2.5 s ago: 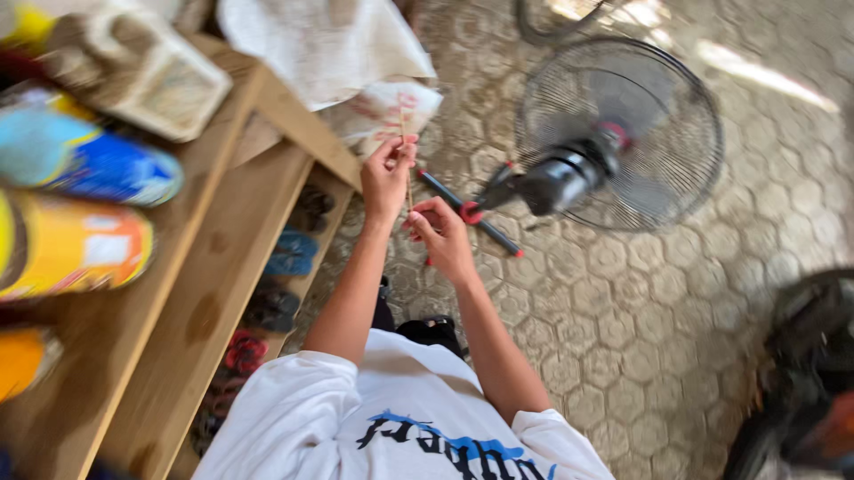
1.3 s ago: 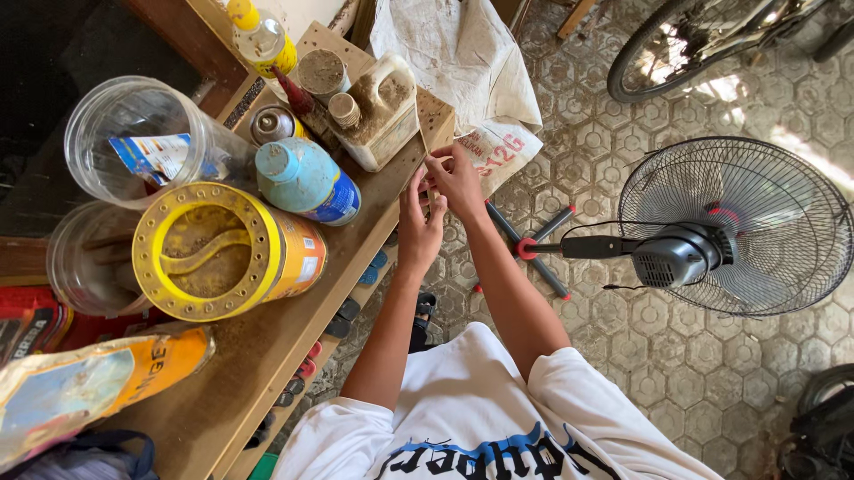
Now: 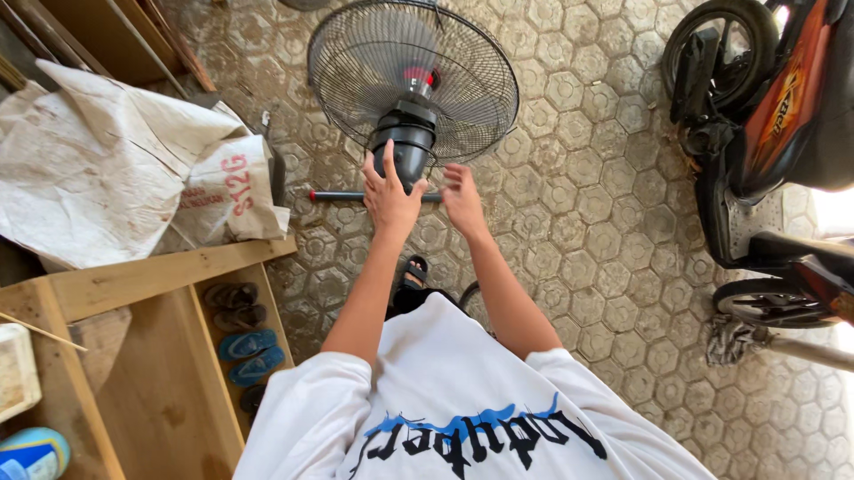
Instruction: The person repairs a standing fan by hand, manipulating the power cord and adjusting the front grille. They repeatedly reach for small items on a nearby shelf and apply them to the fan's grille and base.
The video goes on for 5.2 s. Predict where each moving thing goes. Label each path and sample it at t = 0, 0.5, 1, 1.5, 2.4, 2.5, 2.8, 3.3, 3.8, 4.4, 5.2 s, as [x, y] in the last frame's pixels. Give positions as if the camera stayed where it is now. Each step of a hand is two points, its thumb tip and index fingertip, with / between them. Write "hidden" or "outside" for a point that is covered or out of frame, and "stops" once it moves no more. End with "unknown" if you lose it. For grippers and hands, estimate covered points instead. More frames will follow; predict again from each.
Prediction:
black power cord: [407, 145] [416, 161] [333, 196] [437, 202] [370, 155] [343, 165] [323, 161] [338, 180] [399, 159] [408, 134] [408, 134]
left hand: [424, 183]/[387, 141] [416, 182]/[387, 133] [299, 172]/[289, 151] [384, 175]/[380, 157] [308, 210]/[308, 209] [297, 216]/[299, 217] [284, 212]/[288, 212] [301, 177]/[314, 182] [360, 182]/[354, 150] [445, 171]/[440, 140] [576, 38]/[572, 6]
right hand: [445, 188]/[448, 166] [428, 170]/[432, 170] [350, 209]/[343, 202] [458, 194]/[455, 205] [411, 205]/[407, 228] [396, 204]/[388, 222] [371, 217]/[369, 218] [407, 190]/[409, 201] [429, 211]/[433, 207] [473, 166]/[491, 136] [638, 74]/[633, 53]

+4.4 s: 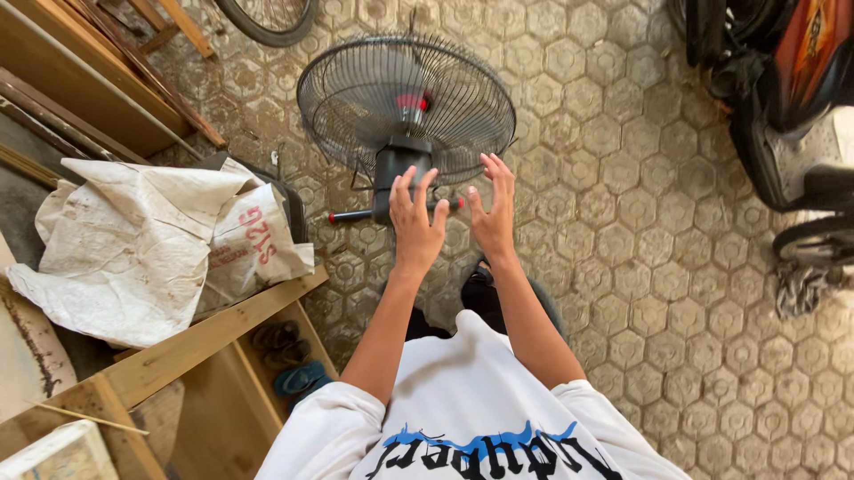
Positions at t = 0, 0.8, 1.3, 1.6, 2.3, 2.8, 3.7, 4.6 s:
left hand: [444, 203]/[432, 174] [553, 38]/[541, 9] outside outside outside outside outside [421, 0]/[427, 1]
right hand: [471, 191]/[484, 158] [631, 55]/[620, 37] outside outside outside outside [397, 3]/outside outside

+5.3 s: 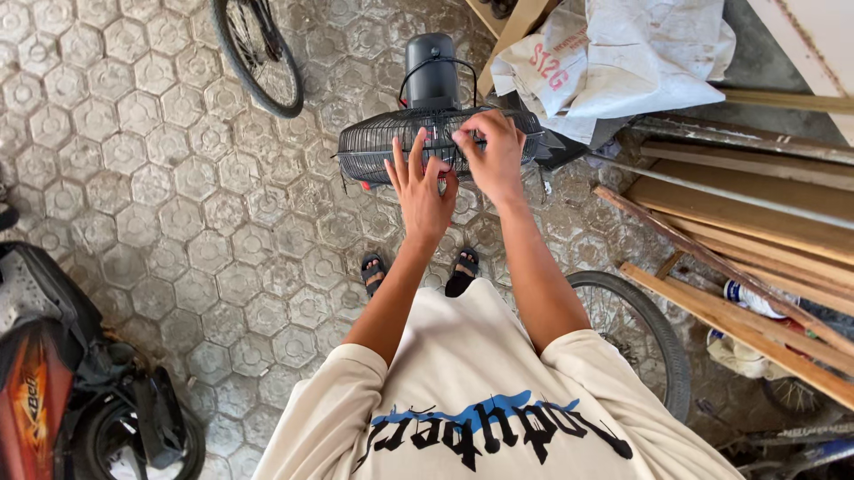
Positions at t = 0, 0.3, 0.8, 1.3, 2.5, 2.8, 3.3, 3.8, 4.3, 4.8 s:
short black wire tie: [454, 141] [474, 138] [457, 143] [486, 124] [466, 146] [486, 133] [487, 135] [458, 171] [459, 168] [470, 173]
left hand: [450, 174]/[443, 171] [452, 170]/[442, 169] [454, 171]/[441, 166] [460, 165]/[444, 139] [466, 168]/[452, 136] [466, 165]/[455, 135] [465, 168]/[451, 132] [466, 169]/[441, 123] [449, 158]/[445, 134] [447, 143]/[441, 138]
right hand: [456, 134]/[465, 131] [494, 106]/[495, 109] [455, 139]/[462, 135] [497, 108]/[500, 108] [466, 145]/[473, 149] [491, 141]/[489, 152] [489, 133]/[505, 105] [466, 168]/[485, 153] [466, 169]/[479, 152] [471, 174]/[482, 176]

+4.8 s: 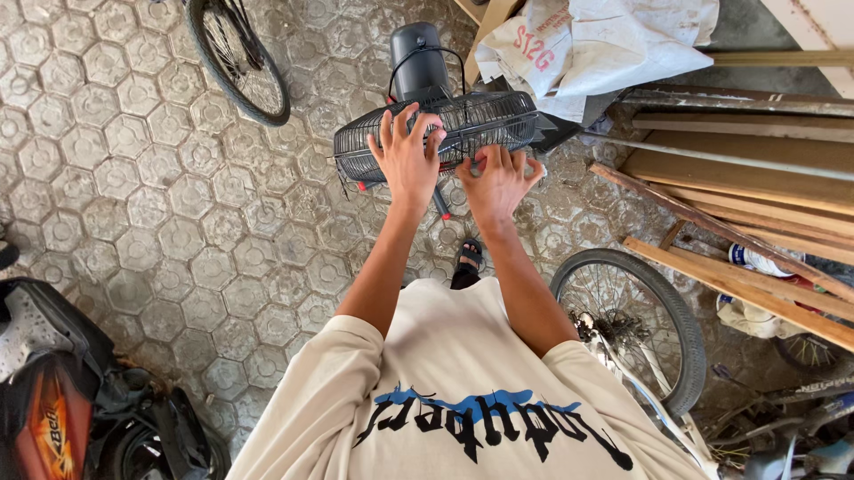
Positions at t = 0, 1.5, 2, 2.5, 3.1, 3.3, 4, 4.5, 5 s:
black standing fan: [434, 120] [434, 116] [431, 118] [430, 119] [430, 129] [428, 128] [422, 134] stops
short black wire tie: [467, 161] [470, 148] [474, 143] [564, 104] [527, 141] [523, 152] [566, 160] [612, 110] [616, 12]
left hand: [441, 134]/[435, 129] [435, 127]/[432, 119] [436, 160]/[431, 138] [433, 161]/[435, 142] [440, 186]/[459, 160] [442, 187]/[461, 162] [568, 169]/[578, 141] [592, 109]/[590, 123] [612, 15]/[605, 10]
right hand: [468, 162]/[480, 164] [463, 146]/[473, 144] [473, 151]/[479, 147] [590, 110]/[602, 101] [531, 150]/[531, 143] [529, 155]/[538, 146] [564, 169]/[572, 154] [633, 115]/[641, 111] [619, 22]/outside

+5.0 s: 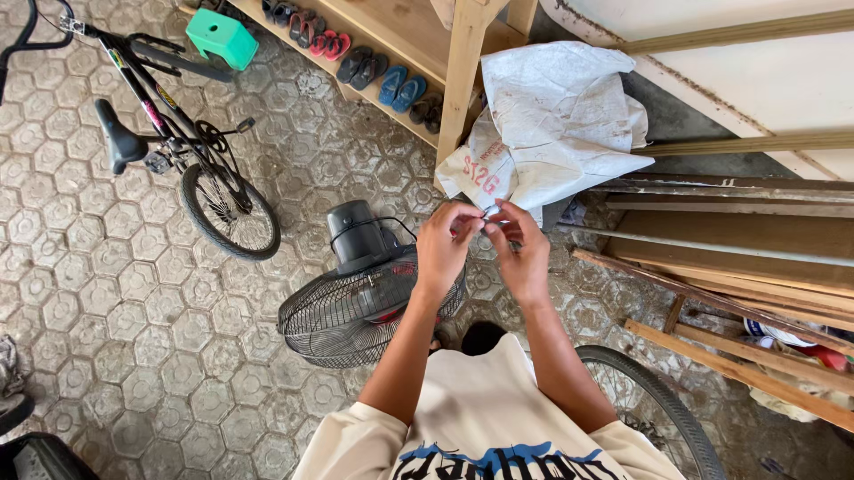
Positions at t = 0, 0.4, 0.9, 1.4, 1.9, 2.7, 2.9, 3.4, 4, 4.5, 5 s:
short black wire tie: [484, 219] [500, 109] outside outside outside outside outside outside outside hidden hidden
left hand: [481, 223]/[474, 217] [490, 104]/[484, 102] outside outside outside outside outside outside outside outside [490, 67]/[484, 47]
right hand: [489, 226]/[500, 201] [513, 119]/[510, 119] outside outside outside outside outside outside outside outside [487, 55]/[492, 58]

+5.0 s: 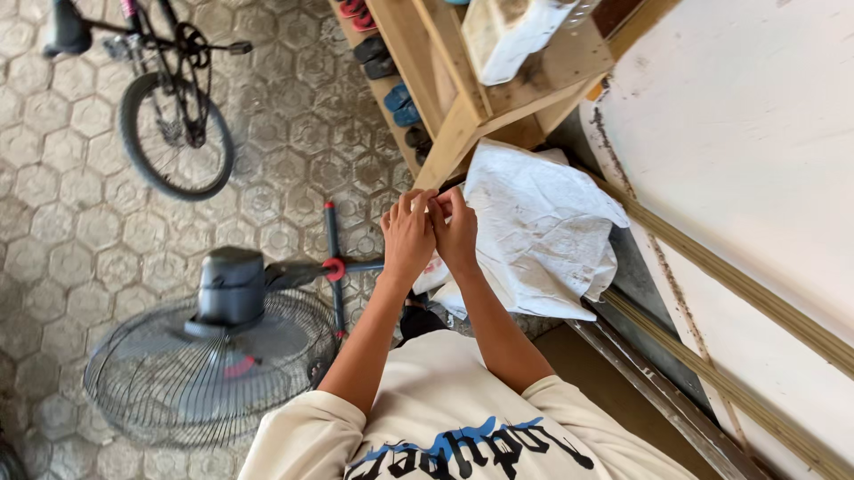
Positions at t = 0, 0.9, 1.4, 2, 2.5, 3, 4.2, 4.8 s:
short black wire tie: hidden hidden hidden [335, 356] [338, 359] [338, 359] [332, 381] [323, 392]
left hand: [427, 216]/[430, 192] outside/[77, 476] [167, 478]/[150, 459] [322, 456]/[326, 433] [313, 398]/[318, 380] [311, 396]/[308, 388] [306, 397]/[303, 391] [299, 409]/[296, 407]
right hand: [431, 200]/[436, 205] [208, 461]/[196, 455] [321, 432]/[340, 429] [353, 371]/[356, 357] [338, 368]/[338, 356] [344, 363]/[344, 361] [348, 386]/[350, 382] [369, 365]/[383, 358]

